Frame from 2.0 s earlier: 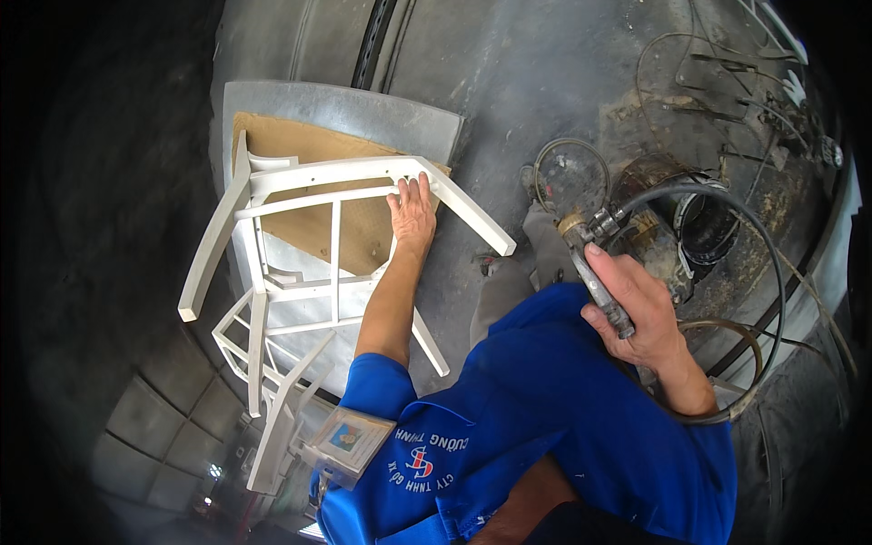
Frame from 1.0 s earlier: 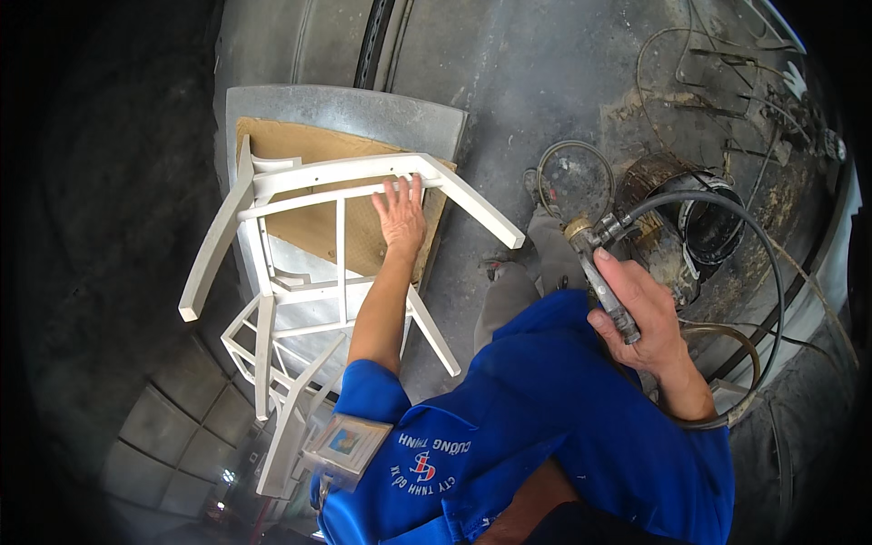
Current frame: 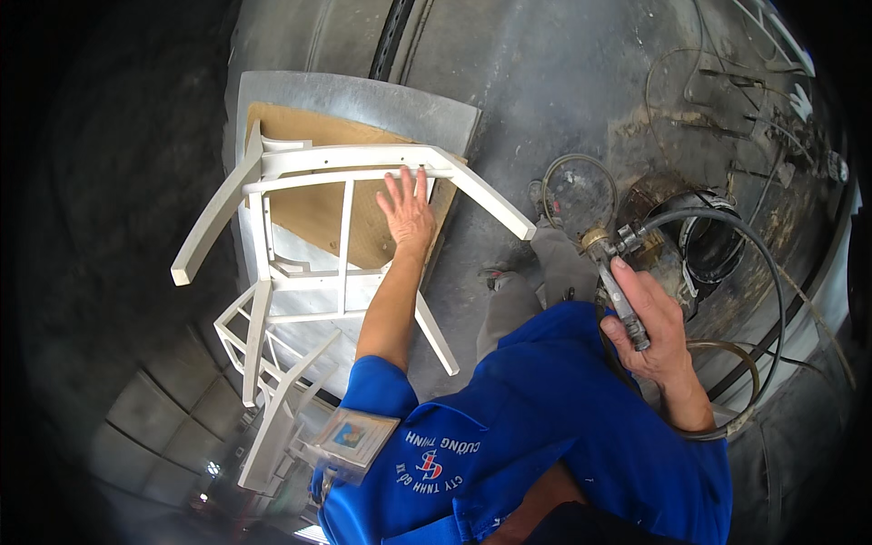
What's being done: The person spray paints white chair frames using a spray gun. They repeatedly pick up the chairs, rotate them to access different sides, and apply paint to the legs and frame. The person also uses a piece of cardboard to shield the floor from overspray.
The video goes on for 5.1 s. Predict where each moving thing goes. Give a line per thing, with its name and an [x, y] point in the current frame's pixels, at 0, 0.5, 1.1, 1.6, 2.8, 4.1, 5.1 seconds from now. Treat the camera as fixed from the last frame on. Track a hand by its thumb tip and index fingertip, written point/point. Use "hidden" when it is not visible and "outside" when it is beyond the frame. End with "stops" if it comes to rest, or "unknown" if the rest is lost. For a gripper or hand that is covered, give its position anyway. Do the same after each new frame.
metal spray gun with hose: [613, 277] [536, 321] [363, 407] [314, 433] [436, 274] [423, 348] [312, 371]
left hand: [424, 205]/[422, 170] [473, 244]/[463, 221] [535, 320]/[551, 304] [516, 354]/[521, 344] [470, 385]/[470, 379] [445, 389]/[448, 385] [401, 401]/[398, 397]
right hand: [600, 320]/[611, 262] [538, 357]/[527, 304] [376, 417]/[341, 391] [327, 442]/[298, 419] [430, 286]/[426, 257] [419, 357]/[411, 331] [315, 371]/[299, 364]

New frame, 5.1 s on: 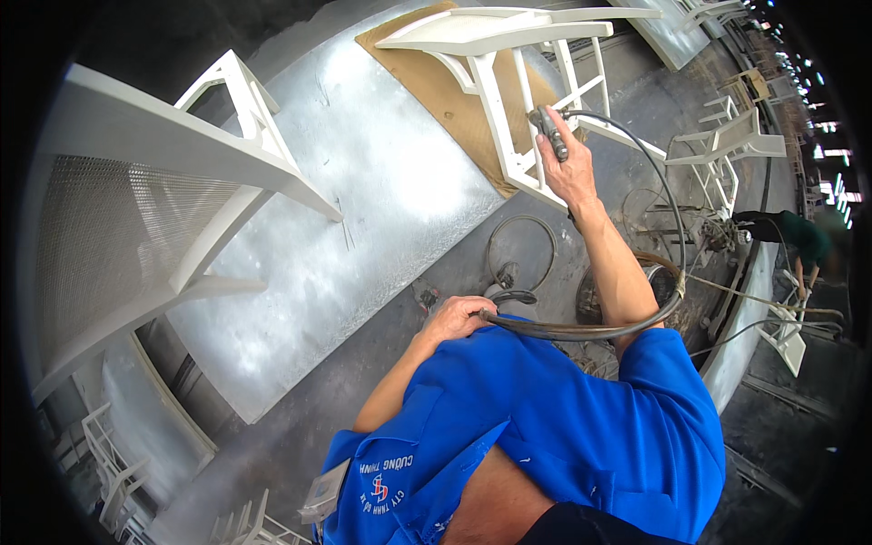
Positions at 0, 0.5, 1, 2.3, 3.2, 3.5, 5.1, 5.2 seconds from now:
white wooden chair frame: [525, 75] [525, 75] [525, 75] [525, 75] [525, 75] [525, 75] outside outside
metal spray gun with hose: [549, 131] [554, 193] [564, 157] [722, 263] hidden hidden hidden hidden
left hand: [490, 323]/[493, 311] [480, 326]/[484, 318] [481, 325]/[484, 318] [693, 361]/[693, 364] [456, 121]/[456, 123] [416, 74]/[415, 88] outside outside
right hand: [540, 138]/[547, 108] [545, 195]/[553, 170] [551, 168]/[561, 139] [710, 272]/[726, 240] [751, 109]/[707, 66] [687, 90]/[652, 43] [720, 146]/[720, 126] [708, 143]/[709, 124]

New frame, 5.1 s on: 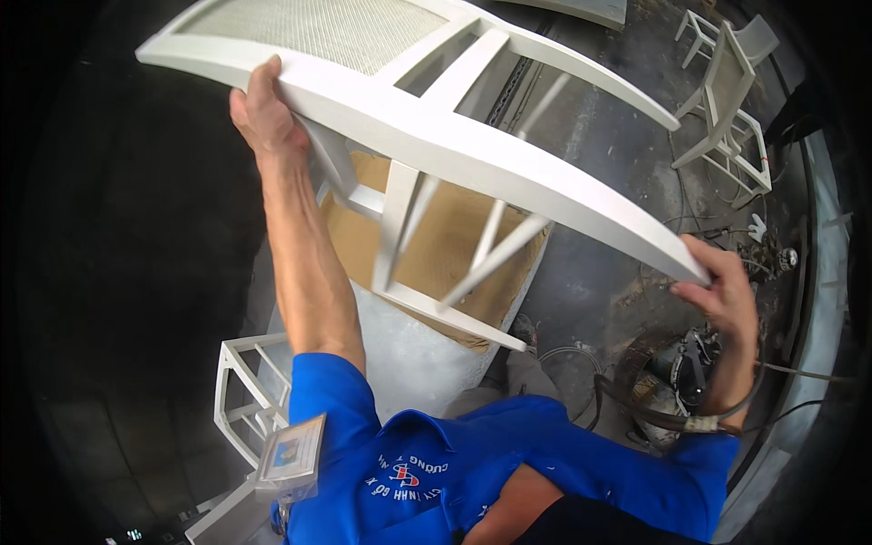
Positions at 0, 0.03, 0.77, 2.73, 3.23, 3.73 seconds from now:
white wooden chair frame: [422, 143] [423, 141] [433, 125] hidden hidden hidden
brown cardboard sheet: [436, 252] [436, 252] [436, 252] [424, 222] [407, 269] [334, 363]
left hand: [271, 66]/[279, 63] [272, 52]/[276, 50] [466, 79]/[430, 58] [477, 307]/[471, 318] [439, 372]/[440, 371] [372, 457]/[372, 457]
right hand: [674, 295]/[678, 242] [657, 292]/[661, 242] [484, 283]/[487, 259] unknown

